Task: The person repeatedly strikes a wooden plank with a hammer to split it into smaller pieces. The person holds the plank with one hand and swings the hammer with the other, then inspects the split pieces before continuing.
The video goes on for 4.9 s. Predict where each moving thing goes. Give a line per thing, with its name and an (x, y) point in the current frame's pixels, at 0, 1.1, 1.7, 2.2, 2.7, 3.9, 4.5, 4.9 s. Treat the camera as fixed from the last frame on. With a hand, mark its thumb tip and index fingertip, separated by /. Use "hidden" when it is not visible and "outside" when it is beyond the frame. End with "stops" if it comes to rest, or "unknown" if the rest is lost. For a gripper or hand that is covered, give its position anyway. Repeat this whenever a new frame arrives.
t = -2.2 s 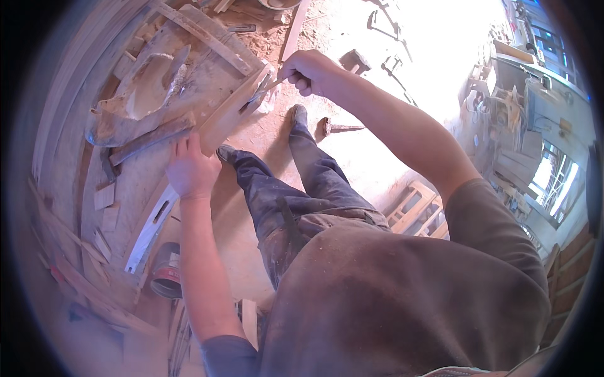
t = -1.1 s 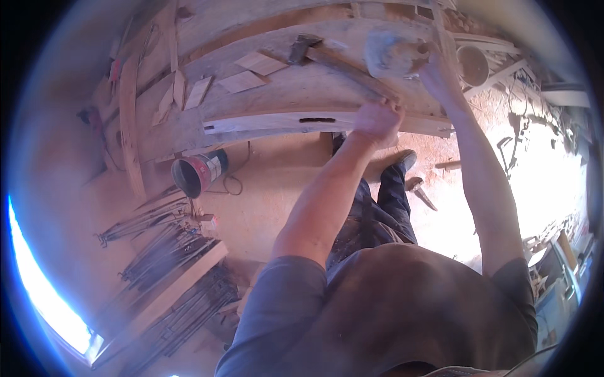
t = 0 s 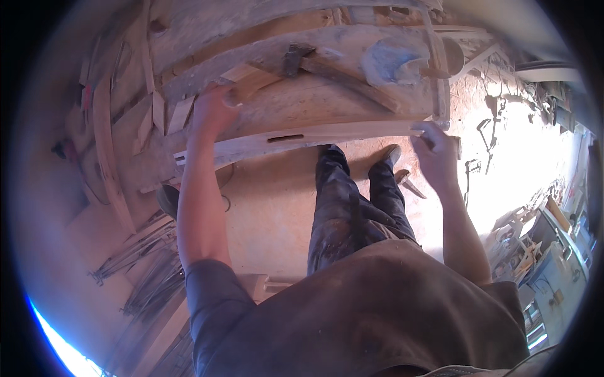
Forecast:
long wooden plank with mortise slots: (307, 135) (387, 129) (387, 129) (369, 123) (371, 126) (373, 125) (326, 135) (368, 124)
hatchet-style hammer with wooden handle: (340, 75) (340, 75) (340, 75) (340, 75) (340, 75) (340, 75) (337, 73) (340, 95)
thin parallelogram wood piece: (249, 85) (446, 166) (442, 169) (438, 128) (431, 125) (423, 123) (435, 126) (443, 127)
left hand: (237, 104)/(232, 86) (450, 176)/(440, 147) (431, 167)/(431, 162) (360, 130)/(371, 107) (363, 134)/(368, 119) (368, 133)/(369, 120) (391, 129)/(384, 114) (369, 137)/(365, 128)
right hand: (413, 139)/(413, 128) (441, 180)/(439, 175) (438, 181)/(439, 172) (437, 132)/(442, 127) (433, 131)/(436, 124) (424, 132)/(427, 123) (323, 81)/(318, 72) (279, 98)/(280, 86)

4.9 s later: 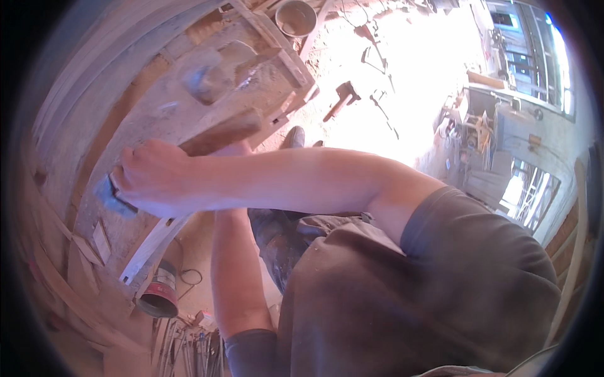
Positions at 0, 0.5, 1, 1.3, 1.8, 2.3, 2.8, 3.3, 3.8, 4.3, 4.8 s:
long wooden plank with mortise slots: (231, 148) (254, 130) (258, 127) (257, 127) (256, 127) (254, 130) (252, 132) (252, 132) (250, 133) (250, 133) (232, 148)
hatchet-style hammer with wooden handle: (184, 151) (367, 115) (364, 98) (348, 104) (354, 113) (338, 115) (361, 107) (329, 121) (352, 114) (329, 124) (306, 177)
thin parallelogram wood piece: (304, 94) (310, 91) (312, 89) (313, 86) (313, 88) (307, 92) (308, 91) (307, 92) (307, 92) (300, 100) (302, 96)
left hand: (241, 157)/(234, 151) (255, 141)/(245, 129) (259, 138)/(251, 125) (258, 139)/(248, 126) (257, 140)/(247, 128) (255, 140)/(246, 128) (252, 143)/(246, 132) (252, 144)/(245, 133) (249, 144)/(243, 135) (248, 143)/(242, 135) (230, 158)/(220, 148)
right hand: (142, 195)/(136, 183) (356, 113)/(356, 114) (352, 92)/(353, 94) (342, 106)/(345, 108) (347, 108)/(348, 109) (336, 119)/(339, 119) (347, 106)/(349, 107) (331, 127)/(333, 126) (335, 114)/(336, 113) (324, 131)/(329, 126) (313, 165)/(313, 149)

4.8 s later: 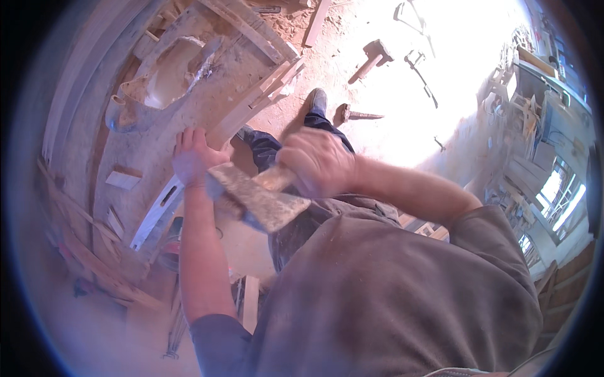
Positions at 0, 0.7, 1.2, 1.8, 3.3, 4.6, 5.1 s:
long wooden plank with mortise slots: (217, 135) (220, 130) (212, 121) (216, 108) (245, 96) (240, 91) (207, 118)
hatchet-style hammer with wooden handle: (274, 179) (257, 155) (336, 111) (327, 78) (351, 81) (346, 114) (334, 145)
thin parallelogram wood piece: (286, 74) (286, 73) (283, 79) (285, 68) (299, 55) (292, 54) (295, 52)
left hand: (217, 143)/(204, 135) (221, 144)/(205, 136) (220, 143)/(203, 126) (215, 141)/(208, 97) (259, 101)/(237, 89) (266, 89)/(236, 70) (278, 62)/(253, 41)
right hand: (286, 164)/(282, 148) (284, 148)/(280, 133) (322, 122)/(331, 120) (313, 64)/(312, 61) (339, 83)/(346, 86) (334, 111)/(342, 113) (323, 145)/(328, 143)

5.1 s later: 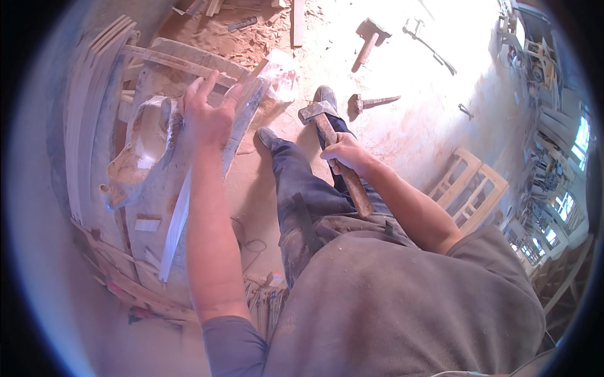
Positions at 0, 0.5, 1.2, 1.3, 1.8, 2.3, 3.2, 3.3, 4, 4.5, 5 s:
long wooden plank with mortise slots: (192, 165) (205, 156) (219, 138) (221, 141) (212, 155) (206, 154) (238, 113) (238, 114) (237, 116) (238, 115) (232, 136)
hatchet-style hammer with wooden handle: (335, 151) (352, 143) (342, 147) (344, 147) (354, 141) (308, 122) (341, 83) (362, 67) (403, 56) (344, 75) (357, 94)
thin parallelogram wood piece: (257, 71) (257, 69) (263, 83) (267, 87) (259, 95) (251, 100) (280, 52) (282, 50) (283, 50) (286, 52) (274, 72)
left hand: (241, 88)/(213, 74) (214, 156)/(189, 141) (233, 153)/(208, 122) (233, 158)/(211, 124) (212, 171)/(202, 147) (217, 160)/(193, 151) (246, 120)/(224, 112) (246, 123)/(224, 115) (243, 125)/(224, 113) (243, 127)/(224, 117) (241, 140)/(221, 136)
right hand: (323, 154)/(328, 150) (336, 142)/(342, 142) (328, 148)/(335, 147) (328, 148)/(336, 146) (336, 144)/(343, 137) (302, 143)/(312, 129) (326, 75)/(331, 81) (343, 53)/(343, 63) (389, 32)/(383, 45) (344, 60)/(349, 69) (342, 85)/(346, 93)

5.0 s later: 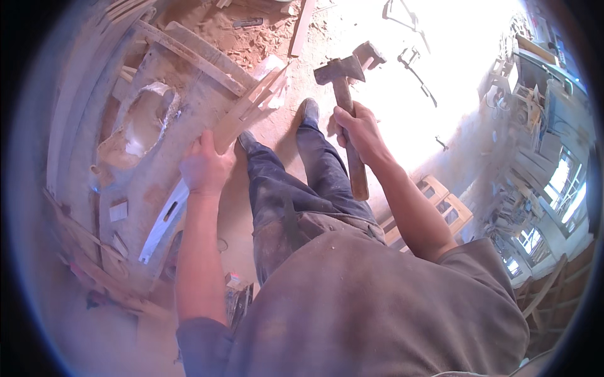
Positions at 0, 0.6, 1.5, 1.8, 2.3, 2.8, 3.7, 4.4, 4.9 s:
long wooden plank with mortise slots: (221, 136) (230, 124) (228, 126) (229, 124) (230, 125) (214, 133) (208, 141) (207, 145) (207, 148)
hatchet-style hammer with wooden handle: (347, 118) (347, 94) (328, 98) (322, 115) (287, 114) (325, 100) (355, 92) (298, 127) (292, 115)
thin parallelogram wood piece: (274, 81) (284, 70) (276, 78) (278, 76) (281, 71) (275, 78) (278, 75) stops
left hand: (229, 141)/(211, 134) (238, 135)/(219, 127) (234, 136)/(217, 128) (234, 136)/(217, 126) (238, 133)/(219, 124) (253, 104)/(234, 99) (247, 111)/(233, 103) stops
right hand: (335, 108)/(337, 116) (339, 85)/(337, 91) (317, 102)/(325, 105) (305, 127)/(317, 117) (289, 129)/(299, 120) (310, 105)/(317, 106) (326, 95)/(329, 96) (298, 129)/(306, 117) (299, 133)/(307, 123)

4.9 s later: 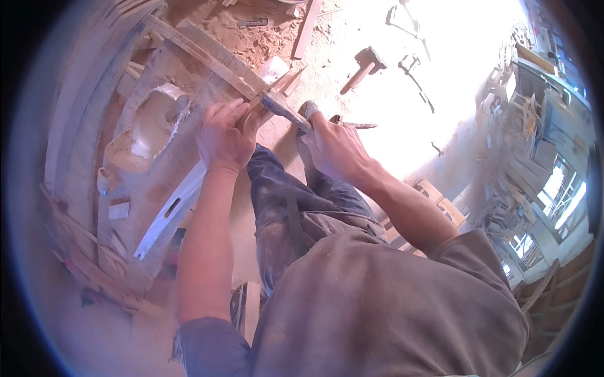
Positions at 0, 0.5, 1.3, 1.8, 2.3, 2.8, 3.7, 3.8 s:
long wooden plank with mortise slots: (215, 151) (214, 149) (215, 149) (206, 150) (228, 157) (225, 144) stops
hatchet-style hammer with wooden handle: (302, 123) (339, 116) (324, 117) (340, 152) (348, 176) (348, 176) (322, 85) (319, 82)
thin parallelogram wood piece: (291, 80) (288, 82) (277, 96) (282, 84) (296, 96) (289, 80) (295, 84) (293, 83)
left hand: (255, 116)/(248, 107) (256, 118)/(243, 108) (253, 118)/(240, 109) (238, 134)/(232, 103) (226, 174)/(224, 138) (225, 165)/(222, 139) (221, 166)/(226, 154) (220, 166)/(226, 154)
right hand: (307, 140)/(316, 131) (321, 116)/(328, 119) (314, 126)/(320, 124) (323, 147)/(330, 149) (336, 160)/(339, 163) (335, 163)/(339, 166) (302, 73)/(308, 70) (297, 73)/(305, 70)

